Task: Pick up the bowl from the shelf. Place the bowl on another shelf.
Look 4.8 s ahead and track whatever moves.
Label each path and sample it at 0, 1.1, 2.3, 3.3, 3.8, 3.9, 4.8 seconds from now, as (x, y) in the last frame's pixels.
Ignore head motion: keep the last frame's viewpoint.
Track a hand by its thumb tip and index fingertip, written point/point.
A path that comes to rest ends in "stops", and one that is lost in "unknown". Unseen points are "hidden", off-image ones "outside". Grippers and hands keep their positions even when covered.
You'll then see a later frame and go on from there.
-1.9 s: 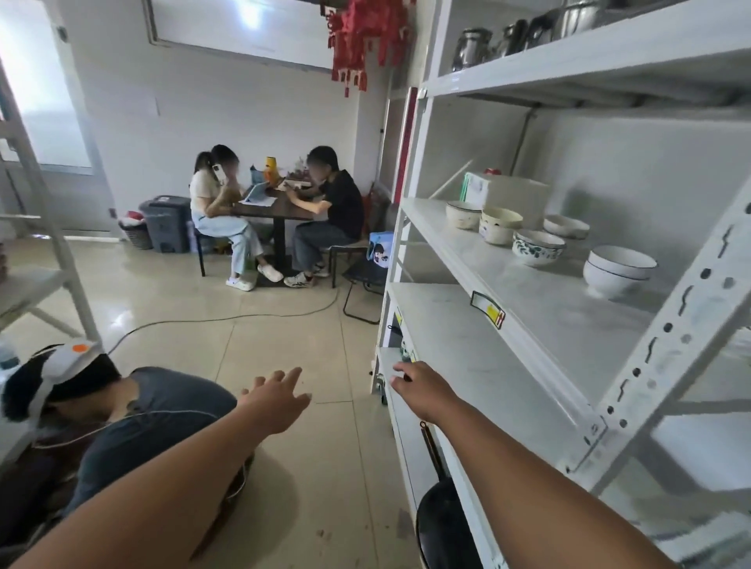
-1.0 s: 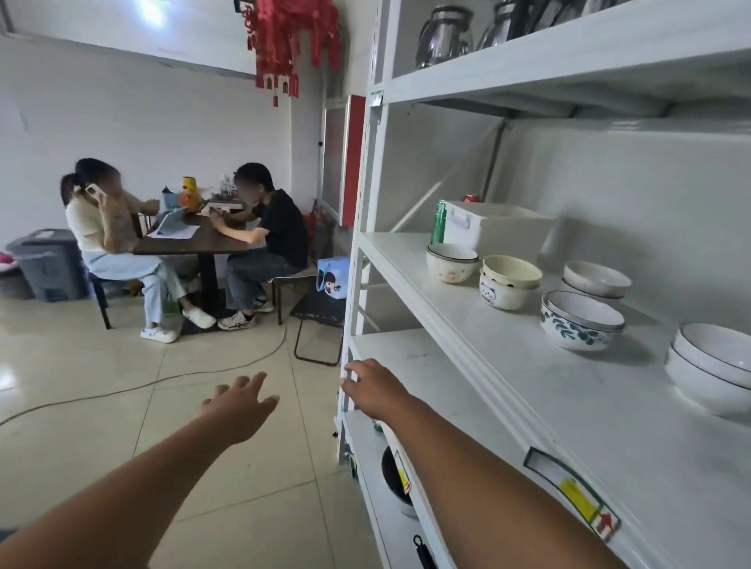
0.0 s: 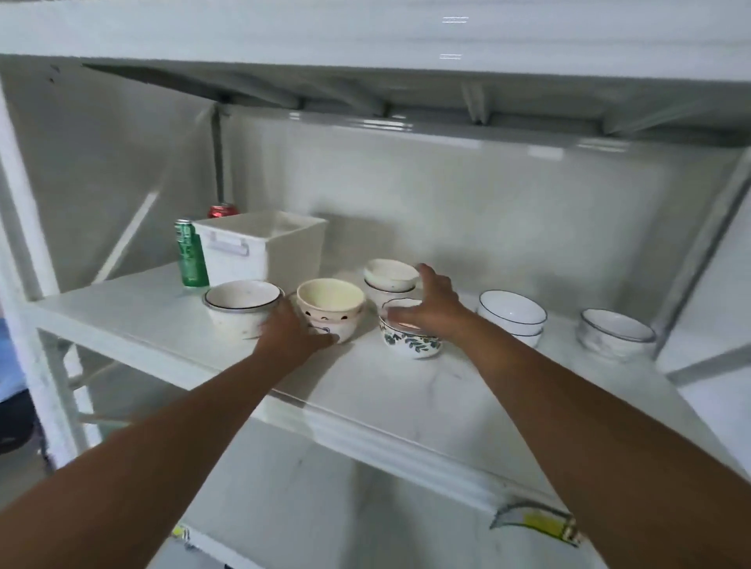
stack of cream cartoon bowls: (331, 309) (343, 308) (352, 297) (494, 320) (698, 417) outside hidden
stack of green leaf-pattern bowls: (410, 333) (413, 323) (421, 317) (617, 367) outside outside hidden
left hand: (337, 344)/(298, 305) (357, 330)/(337, 291) (367, 315)/(353, 280) (497, 349)/(492, 299) (697, 462)/(696, 385) outside unknown
right hand: (382, 310)/(415, 266) (408, 349)/(427, 301) (416, 339)/(436, 305) (598, 406)/(656, 361) outside outside unknown

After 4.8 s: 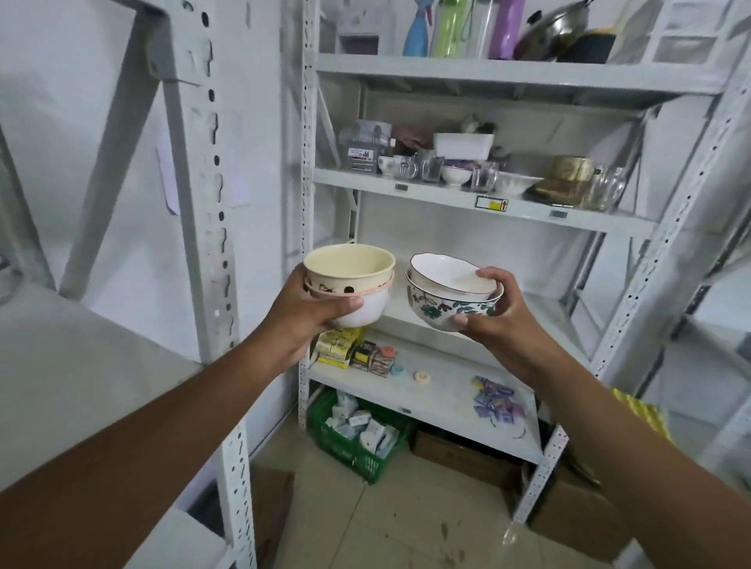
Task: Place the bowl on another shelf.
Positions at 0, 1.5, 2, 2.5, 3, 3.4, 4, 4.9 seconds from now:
stack of cream cartoon bowls: (350, 283) (445, 239) (474, 245) (496, 238) (501, 252) (497, 276) (485, 288) (487, 287)
stack of green leaf-pattern bowls: (452, 291) (501, 255) (525, 261) (541, 261) (535, 281) (527, 292) (520, 297) (520, 306)
left hand: (360, 306)/(340, 264) (450, 251)/(443, 235) (478, 255)/(469, 243) (500, 250)/(492, 236) (506, 264)/(497, 250) (503, 288)/(492, 277) (490, 300)/(480, 288) (490, 301)/(480, 289)
right hand: (454, 323)/(471, 275) (492, 270)/(516, 253) (516, 276)/(538, 259) (534, 274)/(551, 261) (527, 291)/(545, 281) (516, 301)/(535, 292) (510, 305)/(528, 297) (508, 317)/(528, 307)

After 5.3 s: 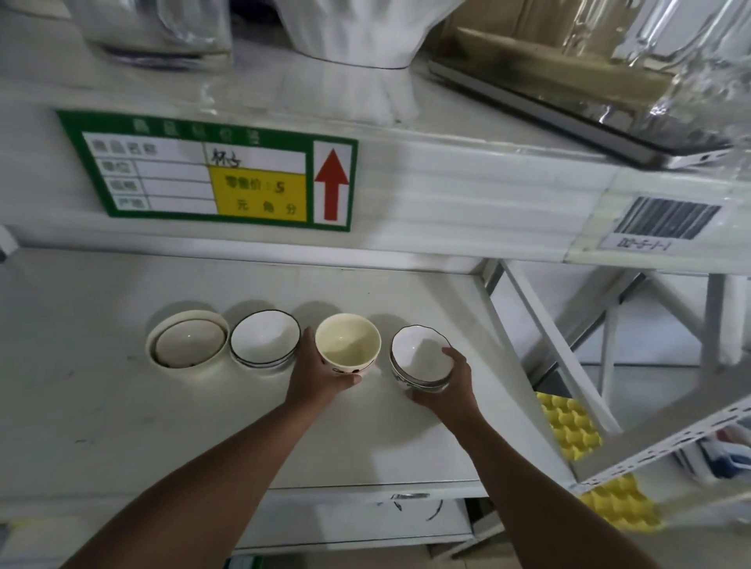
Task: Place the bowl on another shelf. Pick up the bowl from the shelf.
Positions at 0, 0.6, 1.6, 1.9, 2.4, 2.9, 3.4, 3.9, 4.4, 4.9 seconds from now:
left hand: (361, 382)/(329, 344) (310, 355)/(289, 325) outside unknown
right hand: (406, 399)/(442, 354) (425, 351)/(427, 327) outside outside unknown

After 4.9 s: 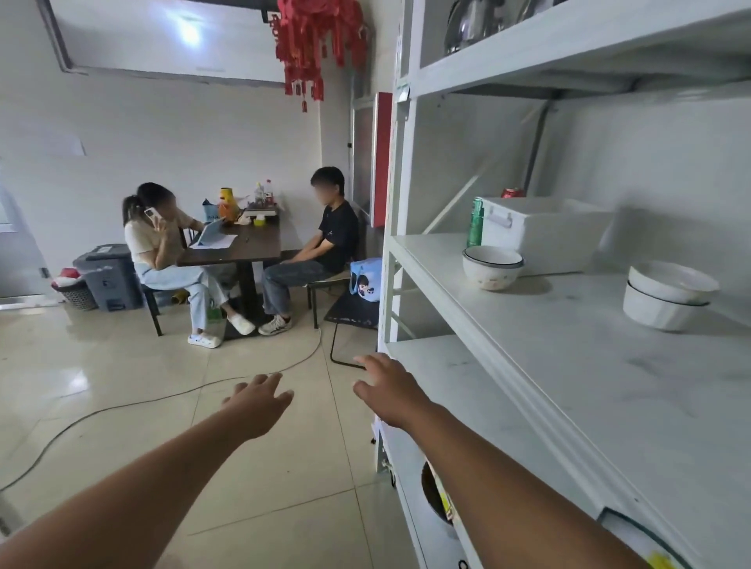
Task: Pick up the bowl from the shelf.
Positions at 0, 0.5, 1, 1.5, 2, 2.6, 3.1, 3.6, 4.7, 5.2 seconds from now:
stack of blue-rimmed bowls: (492, 267) (492, 267) (492, 267) (494, 260) (494, 264) (493, 266) (492, 264) (492, 264) (519, 260) (543, 267)
stack of white bowls with yellow top rim: (669, 294) (669, 294) (669, 294) (662, 291) (662, 290) (660, 292) (657, 291) (658, 292) (633, 279) (638, 299)
left hand: (290, 388)/(279, 370) (420, 287)/(411, 267) (482, 294)/(456, 256) (503, 280)/(479, 241) (499, 284)/(481, 247) (497, 285)/(481, 250) (497, 285)/(479, 250) (497, 286)/(479, 249) (522, 280)/(511, 248) (540, 287)/(537, 251)
right hand: (357, 378)/(356, 355) (464, 275)/(468, 267) (603, 315)/(660, 313) (628, 306)/(716, 297) (629, 302)/(691, 286) (629, 305)/(674, 288) (628, 306)/(671, 282) (633, 301)/(686, 286) (604, 288)/(656, 277) (608, 317)/(659, 296)

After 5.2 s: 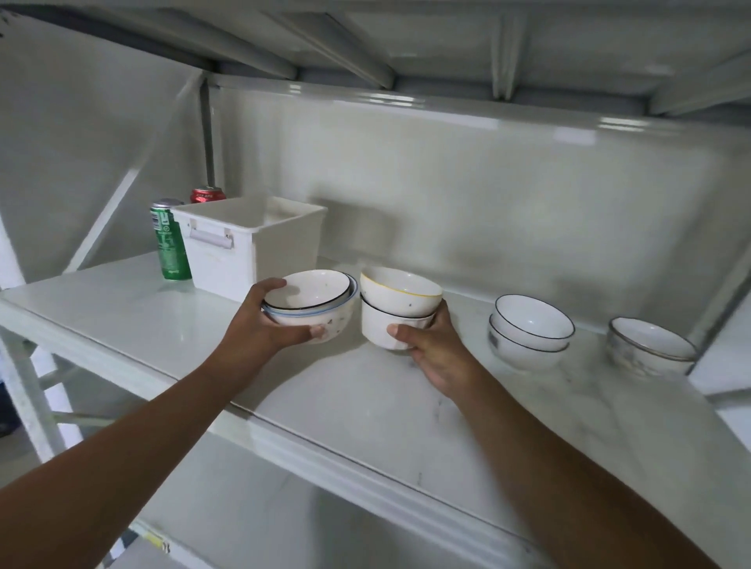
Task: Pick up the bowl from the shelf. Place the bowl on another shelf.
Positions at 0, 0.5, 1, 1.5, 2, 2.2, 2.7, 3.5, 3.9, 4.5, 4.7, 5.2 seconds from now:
stack of blue-rimmed bowls: (310, 303) (334, 306) (483, 333) (626, 370) outside outside hidden hidden hidden hidden hidden hidden
stack of white bowls with yellow top rim: (399, 306) (438, 317) (618, 380) outside outside hidden hidden hidden hidden hidden hidden hidden
left hand: (321, 334)/(292, 282) (342, 339)/(320, 278) (486, 378)/(463, 298) (624, 421)/(609, 333) outside outside unknown
right hand: (386, 335)/(407, 296) (416, 348)/(437, 306) (585, 419)/(608, 356) outside outside unknown

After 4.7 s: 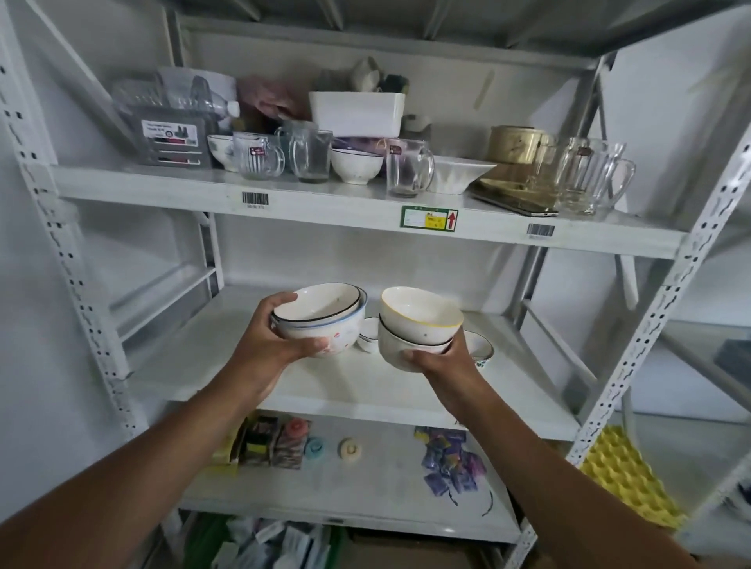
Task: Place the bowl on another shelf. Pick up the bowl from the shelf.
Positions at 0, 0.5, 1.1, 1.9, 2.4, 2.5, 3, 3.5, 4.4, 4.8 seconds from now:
stack of blue-rimmed bowls: (319, 318) (325, 311) (318, 329) (322, 352) (324, 355) (326, 355) (328, 352) (328, 352) hidden hidden
stack of white bowls with yellow top rim: (419, 327) (396, 325) (379, 348) (369, 355) (374, 357) (374, 357) (375, 355) (375, 355) hidden hidden
left hand: (324, 347)/(302, 297) (335, 331)/(312, 301) (326, 345)/(306, 322) (327, 373)/(311, 349) (328, 377)/(314, 352) (330, 377)/(316, 351) (322, 352)/(314, 334) (304, 324)/(292, 310) (44, 374)/(18, 367) outside
right hand: (400, 359)/(416, 317) (381, 349)/(400, 317) (364, 368)/(383, 340) (359, 376)/(383, 348) (363, 379)/(386, 353) (362, 378)/(386, 352) (374, 364)/(393, 342) (375, 318)/(381, 307) (139, 315)/(142, 303) outside

